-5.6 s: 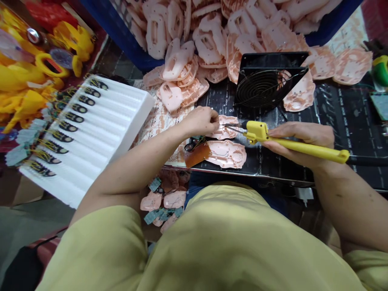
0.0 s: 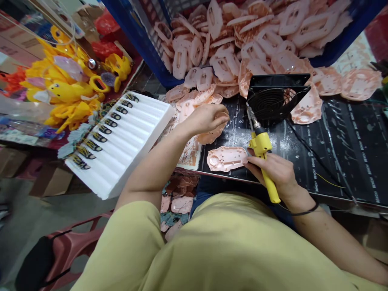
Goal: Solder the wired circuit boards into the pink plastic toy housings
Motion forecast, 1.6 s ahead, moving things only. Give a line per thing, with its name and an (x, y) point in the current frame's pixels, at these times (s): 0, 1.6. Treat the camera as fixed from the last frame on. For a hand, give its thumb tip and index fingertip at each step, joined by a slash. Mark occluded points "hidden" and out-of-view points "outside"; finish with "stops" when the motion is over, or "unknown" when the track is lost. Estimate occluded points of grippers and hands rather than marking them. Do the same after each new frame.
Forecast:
yellow soldering gun: (264, 158) (246, 153)
large pink housing shell: (227, 158) (230, 167)
small pink housing shell: (212, 129) (226, 140)
left hand: (227, 119)/(227, 118) (230, 157)/(235, 146)
right hand: (248, 163)/(247, 160) (239, 162)/(234, 151)

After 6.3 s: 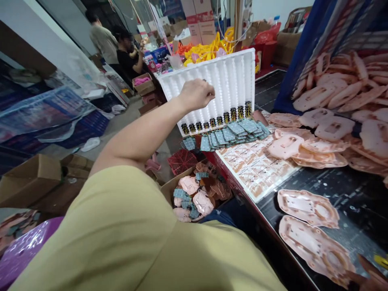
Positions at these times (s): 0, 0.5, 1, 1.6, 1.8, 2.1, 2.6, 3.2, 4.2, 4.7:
wired circuit board: hidden hidden (264, 100) (283, 164) (346, 262) (336, 288) outside outside (269, 239) hidden
left hand: (208, 97)/(211, 98) (252, 116)/(255, 111) (259, 95)/(259, 97) (297, 168)/(301, 169) (291, 220)/(308, 239) (298, 248)/(312, 264) (312, 282)/(312, 290) (336, 283)/(311, 262) (324, 234)/(295, 213) (303, 231)/(303, 232)

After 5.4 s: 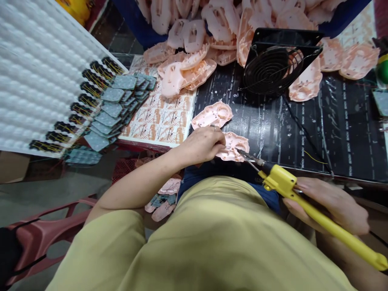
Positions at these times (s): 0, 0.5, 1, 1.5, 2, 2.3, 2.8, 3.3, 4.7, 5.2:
yellow soldering gun: (300, 199) (288, 196) (311, 191) (298, 185) (290, 183) (304, 184) (301, 176) (255, 141) (260, 142) (260, 141)
wired circuit board: hidden hidden hidden hidden hidden hidden hidden hidden (124, 83) (82, 68)
left hand: (221, 145)/(221, 149) (221, 145)/(221, 149) (221, 145)/(222, 148) (223, 143)/(221, 146) (223, 141)/(220, 144) (223, 141)/(220, 144) (226, 142)/(222, 132) (221, 138)/(222, 121) (99, 57)/(101, 67) (22, 17)/(54, 24)
right hand: (284, 194)/(296, 184) (276, 193)/(280, 191) (288, 194)/(290, 188) (279, 184)/(292, 174) (274, 184)/(283, 185) (288, 184)/(291, 181) (277, 178)/(287, 161) (240, 154)/(236, 147) (246, 145)/(241, 144) (245, 145)/(240, 143)

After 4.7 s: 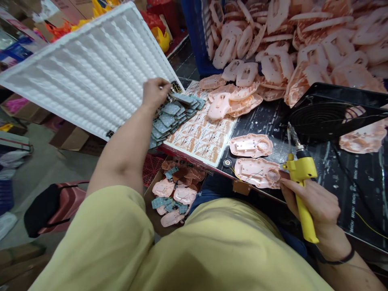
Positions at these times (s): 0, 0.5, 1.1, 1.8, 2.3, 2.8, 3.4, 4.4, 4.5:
yellow soldering gun: (302, 184) (301, 184) (305, 174) (313, 172) (336, 207) (313, 198) (341, 195) (329, 183) (329, 182)
small pink housing shell: (251, 145) (251, 145) (251, 145) (260, 146) (260, 146) stops
wired circuit board: (181, 99) (157, 85) (167, 103) (222, 155) (224, 155) stops
left hand: (173, 80)/(169, 85) (141, 54)/(152, 56) (184, 78)/(184, 84) (249, 145)/(249, 146) (254, 146)/(251, 145) (253, 145)/(251, 145) (252, 144)/(250, 145) (254, 141)/(252, 142) (254, 141)/(252, 142)
right hand: (282, 182)/(280, 180) (282, 182)/(278, 179) (281, 175)/(280, 171) (287, 170)/(285, 163) (314, 197)/(336, 186) (294, 194)/(305, 196) (315, 189)/(342, 176) (304, 181)/(316, 179) (304, 180)/(316, 179)

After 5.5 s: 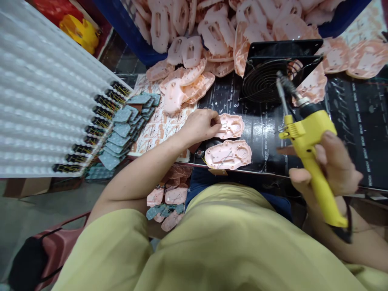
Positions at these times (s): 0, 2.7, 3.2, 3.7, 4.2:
yellow soldering gun: (313, 155) hidden (285, 143) (285, 146) (276, 145)
small pink housing shell: (227, 126) (154, 199) stops
small pink housing shell: (173, 96) (173, 96) (174, 94) (191, 114) (212, 138)
large pink housing shell: hidden (194, 74) (194, 74) (212, 101) (235, 136)
left hand: (217, 127)/(217, 127) (137, 203)/(133, 199) (187, 119)/(179, 90) unknown

